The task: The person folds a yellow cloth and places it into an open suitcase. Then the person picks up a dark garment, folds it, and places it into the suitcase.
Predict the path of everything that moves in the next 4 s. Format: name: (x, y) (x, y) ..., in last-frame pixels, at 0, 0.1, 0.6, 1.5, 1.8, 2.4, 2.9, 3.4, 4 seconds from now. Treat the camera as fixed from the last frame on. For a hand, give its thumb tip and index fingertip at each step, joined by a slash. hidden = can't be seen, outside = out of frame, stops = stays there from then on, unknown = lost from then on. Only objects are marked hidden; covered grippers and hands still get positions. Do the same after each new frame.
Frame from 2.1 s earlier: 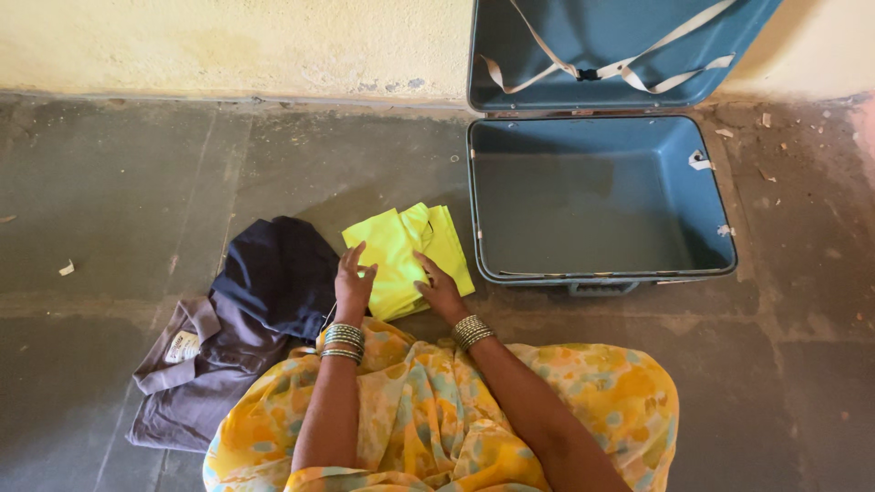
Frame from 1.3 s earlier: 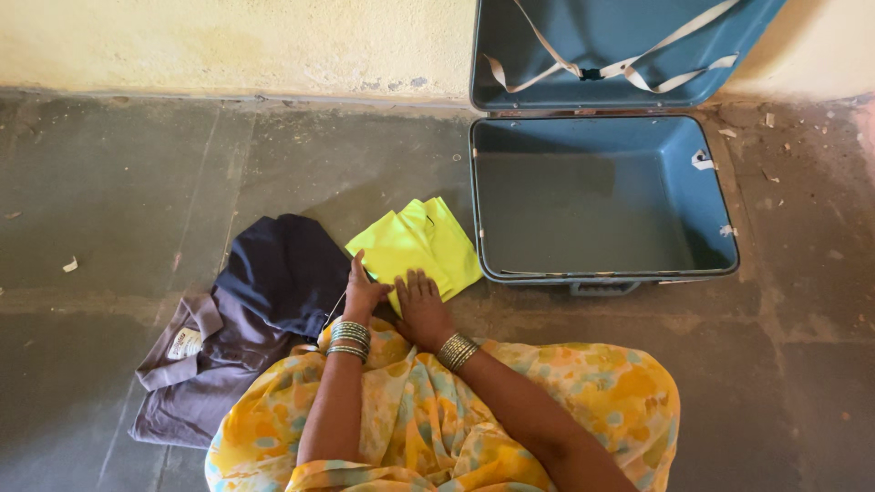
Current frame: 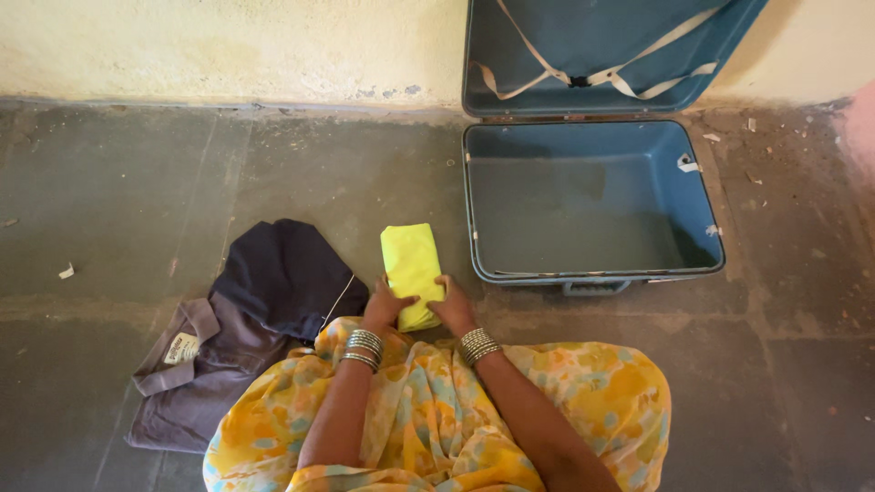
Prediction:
neon yellow cloth: (412, 272) (411, 269) (411, 269) (508, 167) (500, 201) stops
navy garment with white piping: (286, 277) (286, 277) (286, 277) (286, 277) (286, 277) (286, 277) (286, 286) (384, 272) (419, 290)
left hand: (417, 297)/(385, 274) (419, 295)/(387, 268) (382, 285)/(368, 261) (399, 334)/(391, 283) (400, 334)/(391, 283) (397, 317)/(392, 286) (346, 304)/(328, 284) (405, 313)/(406, 314) (413, 333)/(407, 317)
right hand: (426, 301)/(437, 276) (421, 298)/(432, 279) (413, 281)/(419, 254) (520, 180)/(521, 157) (525, 225)/(522, 207) (441, 331)/(434, 309) (440, 335)/(433, 314) (431, 331)/(429, 295) (443, 325)/(439, 301)

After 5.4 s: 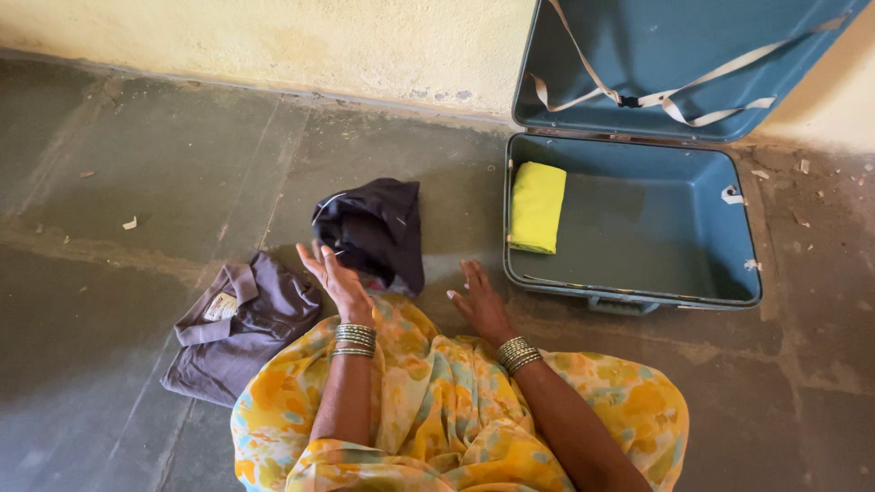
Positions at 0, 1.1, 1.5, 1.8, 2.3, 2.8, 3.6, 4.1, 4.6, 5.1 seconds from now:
navy garment with white piping: (372, 235) (443, 256) (444, 260) (459, 271) (453, 271) (422, 263) (382, 246) (388, 255) (397, 257) (387, 272)
left hand: (328, 251)/(303, 244) (419, 268)/(422, 263) (424, 277)/(424, 259) (422, 292)/(429, 269) (421, 265)/(428, 265) (381, 250)/(378, 245) (385, 250)/(386, 234) (430, 288)/(426, 256) (316, 260)/(292, 249) (441, 319)/(436, 330)
right hand: (450, 296)/(465, 261) (449, 298)/(463, 272) (462, 288)/(465, 273) (491, 268)/(481, 263) (460, 281)/(480, 241) (460, 288)/(465, 255) (454, 285)/(466, 252) (467, 289)/(467, 262) (478, 288)/(482, 266) (457, 327)/(458, 312)

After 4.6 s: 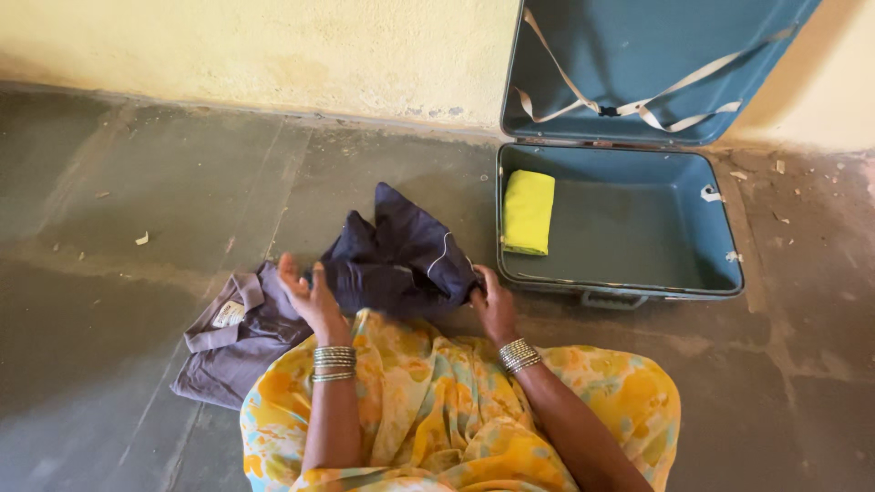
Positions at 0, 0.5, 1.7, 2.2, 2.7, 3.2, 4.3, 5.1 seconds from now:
navy garment with white piping: (396, 260) (386, 271) (384, 313) (415, 330) (430, 342) (421, 343) (415, 339) (414, 341)
left hand: (320, 263)/(298, 253) (439, 316)/(434, 328) (308, 317)/(345, 295) (373, 357)/(364, 309) (381, 353)/(373, 315) (372, 339)/(366, 309) (450, 380)/(448, 381) (445, 388)/(452, 397)
right hand: (474, 288)/(477, 266) (453, 320)/(454, 304) (431, 342)/(429, 319) (480, 312)/(477, 304) (506, 320)/(505, 312) (495, 333)/(494, 323) (480, 366)/(481, 365) (477, 373)/(479, 363)

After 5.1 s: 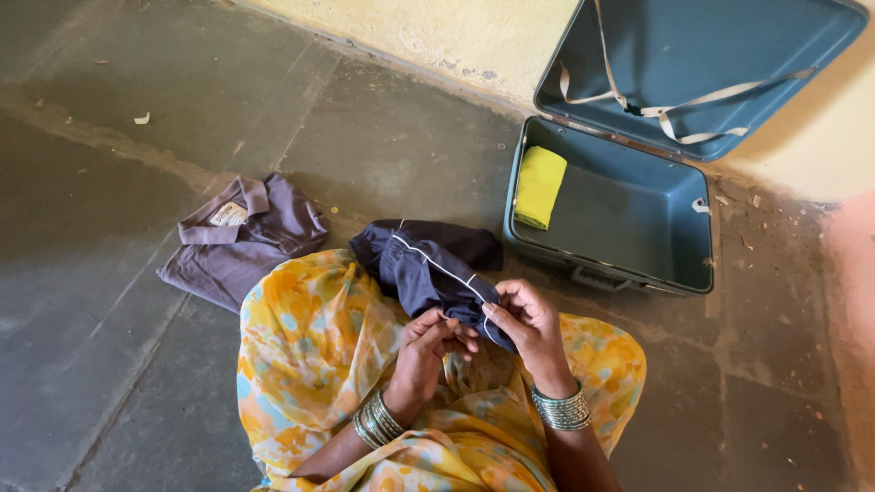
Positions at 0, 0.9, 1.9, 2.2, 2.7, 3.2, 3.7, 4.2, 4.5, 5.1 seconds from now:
left hand: (450, 320)/(455, 328) (450, 327)/(455, 337) (443, 315)/(444, 315) (402, 298)/(420, 312) (393, 294)/(429, 294) (410, 301)/(430, 298) (462, 326)/(438, 289) (437, 304)/(434, 303) (427, 299)/(426, 297) (426, 306)/(410, 295)
right hand: (488, 307)/(491, 299) (497, 303)/(499, 300) (489, 308)/(493, 308) (487, 310)/(491, 311) (486, 313)/(472, 299) (474, 301)/(488, 269) (482, 303)/(480, 273) (492, 299)/(483, 290) stops

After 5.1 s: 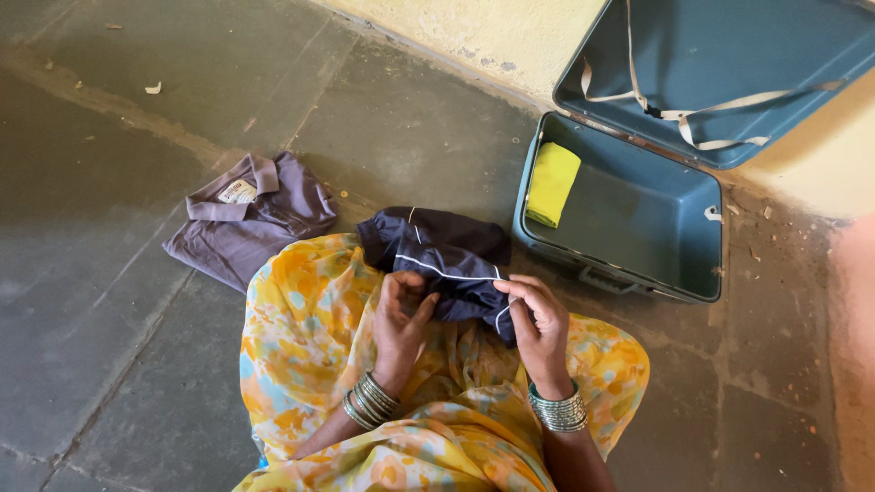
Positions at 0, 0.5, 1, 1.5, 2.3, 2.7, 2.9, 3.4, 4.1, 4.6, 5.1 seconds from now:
navy garment with white piping: (443, 264) (446, 263) (443, 258) (447, 266) (458, 267) (457, 272) (446, 269) (438, 273) (454, 263) (472, 256) (468, 255)
left hand: (436, 297)/(421, 285) (448, 316)/(454, 273) (465, 303)/(463, 265) (482, 333)/(503, 310) (512, 373)/(517, 349) (442, 224)/(435, 216) (439, 224)/(434, 219) (433, 224)/(419, 224) (451, 236)/(448, 233) (504, 321)/(495, 288) (466, 317)/(479, 292)
right hand: (512, 294)/(500, 281) (509, 301)/(493, 286) (509, 301)/(501, 284) (465, 316)/(463, 309) (503, 253)/(491, 239) (485, 248)/(467, 236) (468, 254)/(448, 245) (456, 268)/(433, 258) (475, 265)/(458, 253) (498, 251)/(484, 237) (495, 244)/(485, 229)

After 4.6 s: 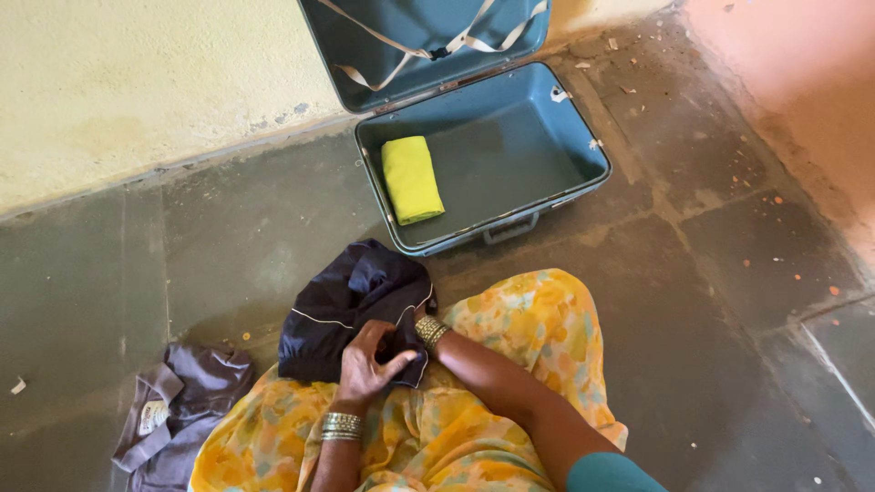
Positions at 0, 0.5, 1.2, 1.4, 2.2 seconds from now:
navy garment with white piping: (358, 312) (351, 317) (354, 330) (351, 335) (346, 338)
left hand: (415, 353)/(392, 328) (383, 374)/(377, 346) (384, 397)/(394, 382) (388, 410)/(403, 398) (312, 313)/(311, 315)
right hand: (383, 284)/(368, 277) (371, 285)/(359, 274) (356, 296)/(345, 280) (352, 307)/(341, 290) (331, 351)/(320, 330)

